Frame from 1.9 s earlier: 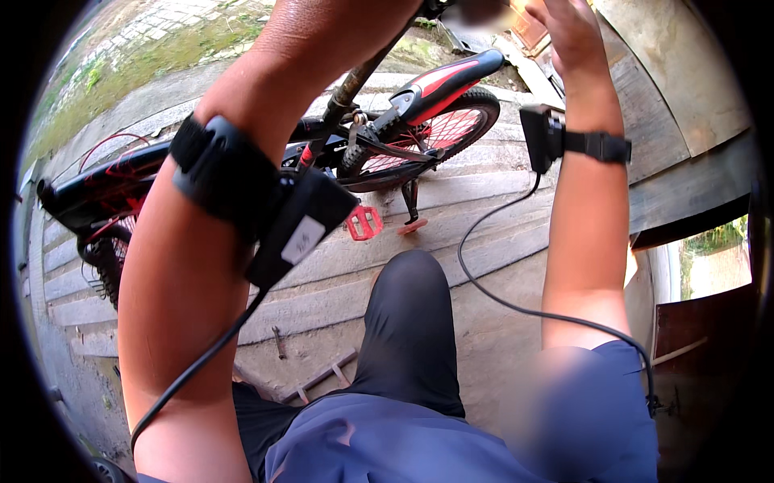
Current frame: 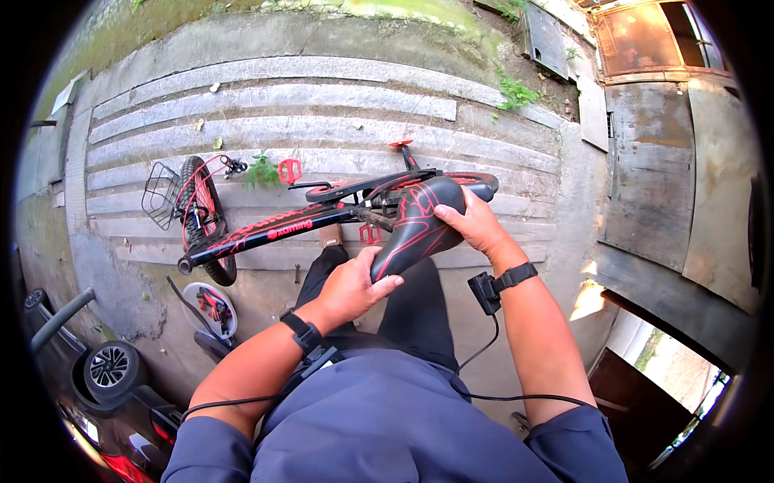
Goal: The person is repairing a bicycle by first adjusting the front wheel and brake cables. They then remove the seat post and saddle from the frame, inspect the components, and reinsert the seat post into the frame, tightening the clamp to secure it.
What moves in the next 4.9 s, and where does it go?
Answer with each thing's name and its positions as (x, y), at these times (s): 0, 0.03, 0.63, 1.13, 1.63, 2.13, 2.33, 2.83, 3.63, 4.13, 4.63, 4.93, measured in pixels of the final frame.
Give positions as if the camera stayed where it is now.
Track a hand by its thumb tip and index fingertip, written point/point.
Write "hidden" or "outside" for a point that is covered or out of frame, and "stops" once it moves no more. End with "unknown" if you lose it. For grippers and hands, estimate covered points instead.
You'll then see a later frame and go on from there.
black and red bicycle saddle with seat post: (420, 225) (419, 224) (417, 229) (421, 238) (415, 237) (426, 245) (422, 243) (429, 247) (433, 251) (428, 245) (419, 251) (426, 258)
left hand: (400, 280)/(381, 252) (401, 280)/(381, 252) (400, 288)/(383, 267) (399, 284)/(378, 265) (399, 290)/(384, 276) (396, 283)/(378, 263) (390, 281)/(374, 262) (397, 287)/(378, 267) (396, 288)/(375, 266) (396, 301)/(377, 281) (408, 320)/(403, 305) (384, 293)/(364, 273)
right hand: (435, 208)/(437, 189) (436, 207)/(436, 190) (434, 219)/(429, 208) (439, 226)/(435, 226) (429, 223)/(430, 221) (446, 234)/(443, 238) (443, 232)/(439, 236) (452, 234)/(446, 237) (460, 238)/(451, 239) (447, 240)/(450, 238) (433, 234)/(447, 224) (457, 251)/(449, 260)

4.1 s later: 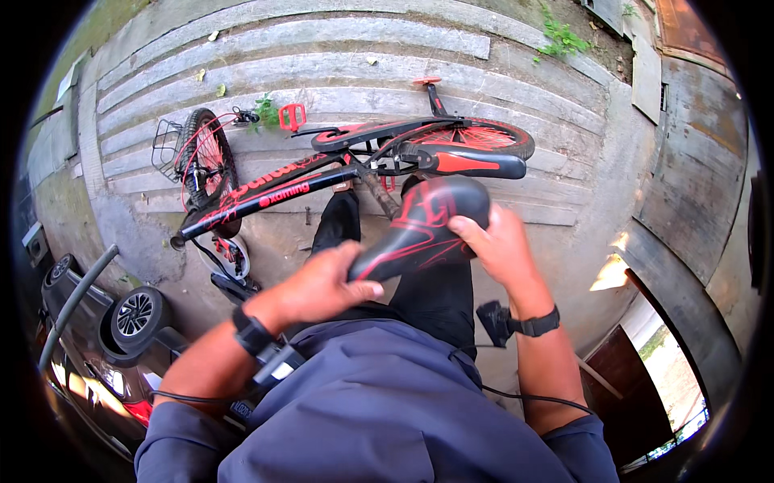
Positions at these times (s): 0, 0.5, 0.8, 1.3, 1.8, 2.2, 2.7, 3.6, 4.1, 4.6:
black and red bicycle saddle with seat post: (427, 227) (416, 232) (422, 242) (416, 234) (439, 240) (432, 236) (412, 244) (437, 244) (412, 260) (438, 252)
left hand: (380, 290)/(365, 260) (393, 309)/(395, 285) (364, 284)/(349, 253) (390, 314)/(393, 295) (395, 296)/(376, 273) (398, 297)/(387, 280) (421, 314)/(421, 295) (389, 303)/(375, 273) (440, 327)/(445, 306) (458, 317)/(467, 295)
right hand: (449, 226)/(458, 216) (428, 222)/(453, 204) (460, 239)/(454, 241) (431, 229)/(455, 208) (463, 238)/(466, 237) (451, 230)/(462, 224) (421, 251)/(453, 221) (469, 237)/(470, 238) (426, 271)/(445, 230) (408, 305)/(401, 290)

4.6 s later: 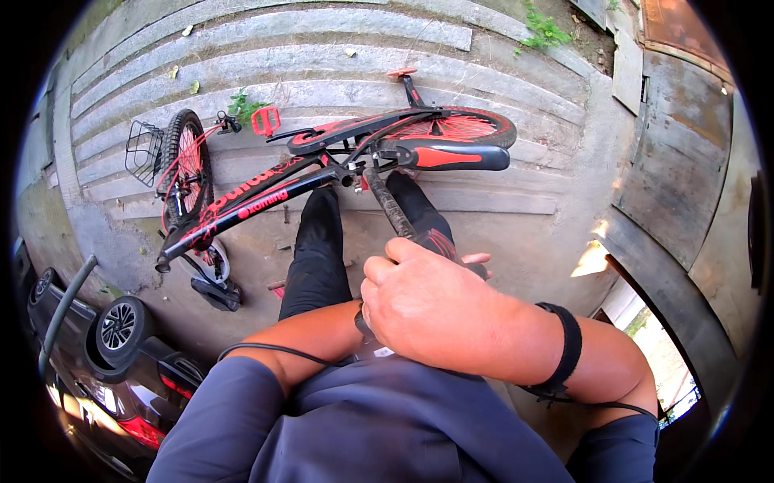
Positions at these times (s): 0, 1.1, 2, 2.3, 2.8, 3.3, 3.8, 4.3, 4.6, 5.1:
black and red bicycle saddle with seat post: (433, 251) (513, 250) (517, 278) (520, 281) (482, 274) (420, 258) (355, 257) (324, 246) (330, 213) (325, 213)
black and red bicycle: (314, 169) (311, 170) (315, 164) (316, 158) (319, 150) (320, 157) (275, 165) stops
left hand: (455, 315)/(461, 292) (251, 214)/(250, 189) (248, 217)/(243, 187) (243, 213)/(234, 186) (241, 214)/(232, 188) (221, 208)/(214, 185) (284, 260)/(283, 248) (321, 267)/(317, 240) (325, 242)/(325, 225) (321, 245)/(321, 231)
right hand: (410, 310)/(401, 294) (550, 273)/(555, 240) (561, 307)/(563, 273) (555, 303)/(555, 274) (485, 285)/(495, 276) (421, 272)/(432, 258) (363, 270)/(365, 257) (330, 255)/(330, 238) (334, 213)/(337, 205) (351, 195)/(353, 188)

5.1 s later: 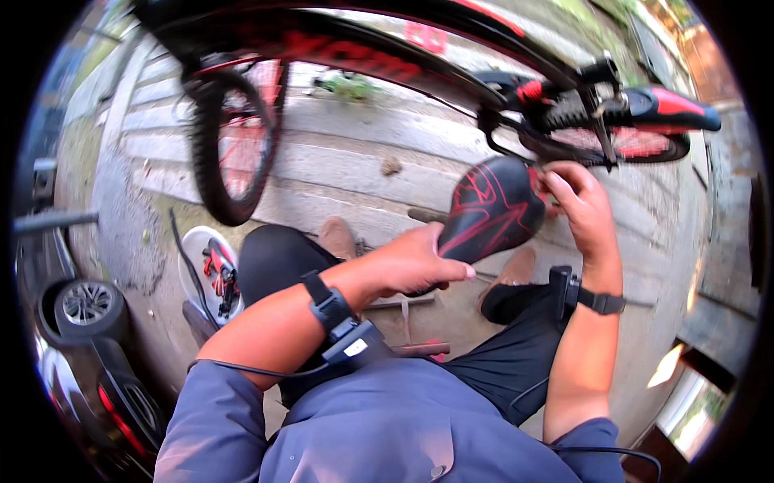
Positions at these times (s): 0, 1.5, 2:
black and red bicycle saddle with seat post: (490, 211) (222, 263) (229, 264)
left hand: (469, 274)/(463, 255) (243, 287)/(221, 283) (242, 288)/(225, 282)
right hand: (550, 177)/(543, 176) (552, 213)/(544, 213) (501, 233)/(498, 230)

